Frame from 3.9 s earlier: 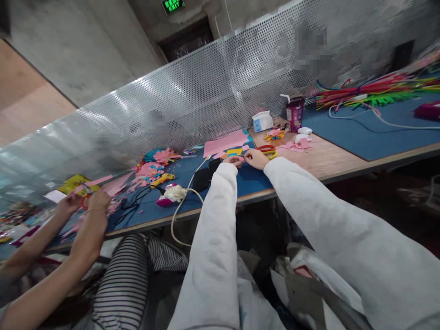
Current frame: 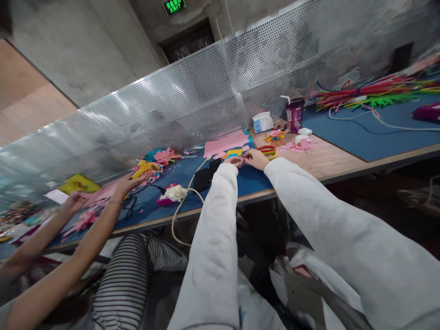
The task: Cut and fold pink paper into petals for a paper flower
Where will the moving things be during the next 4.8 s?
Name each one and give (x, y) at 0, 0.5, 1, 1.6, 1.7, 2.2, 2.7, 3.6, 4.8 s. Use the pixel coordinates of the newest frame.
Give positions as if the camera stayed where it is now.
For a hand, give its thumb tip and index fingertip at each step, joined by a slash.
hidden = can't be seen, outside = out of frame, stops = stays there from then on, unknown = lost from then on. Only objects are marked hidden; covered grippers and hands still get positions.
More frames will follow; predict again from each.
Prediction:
left hand: (245, 162)/(242, 160) (243, 162)/(238, 161) (239, 154)/(245, 157) (242, 159)/(244, 160) (243, 161)/(245, 162) (244, 162)/(246, 163) (243, 160)/(246, 163) stops

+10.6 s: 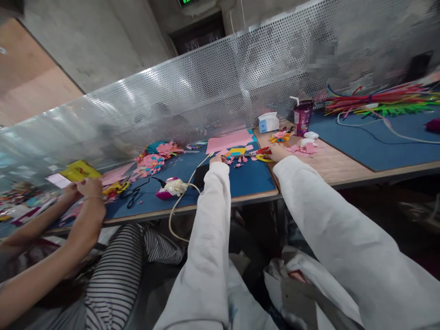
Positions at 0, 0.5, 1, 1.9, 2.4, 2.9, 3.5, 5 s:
red and yellow scissors: (264, 155) (269, 147) (278, 147) stops
pink paper square: hidden (255, 155) (255, 156) (257, 151) (243, 148) (243, 147) (245, 150) (246, 150)
right hand: (266, 156)/(268, 151) (273, 148)/(275, 146) (252, 159)/(255, 152) (259, 153)/(261, 149) (251, 153)/(247, 147) (246, 156)/(244, 140) (245, 152)/(248, 148) (244, 150)/(250, 152)

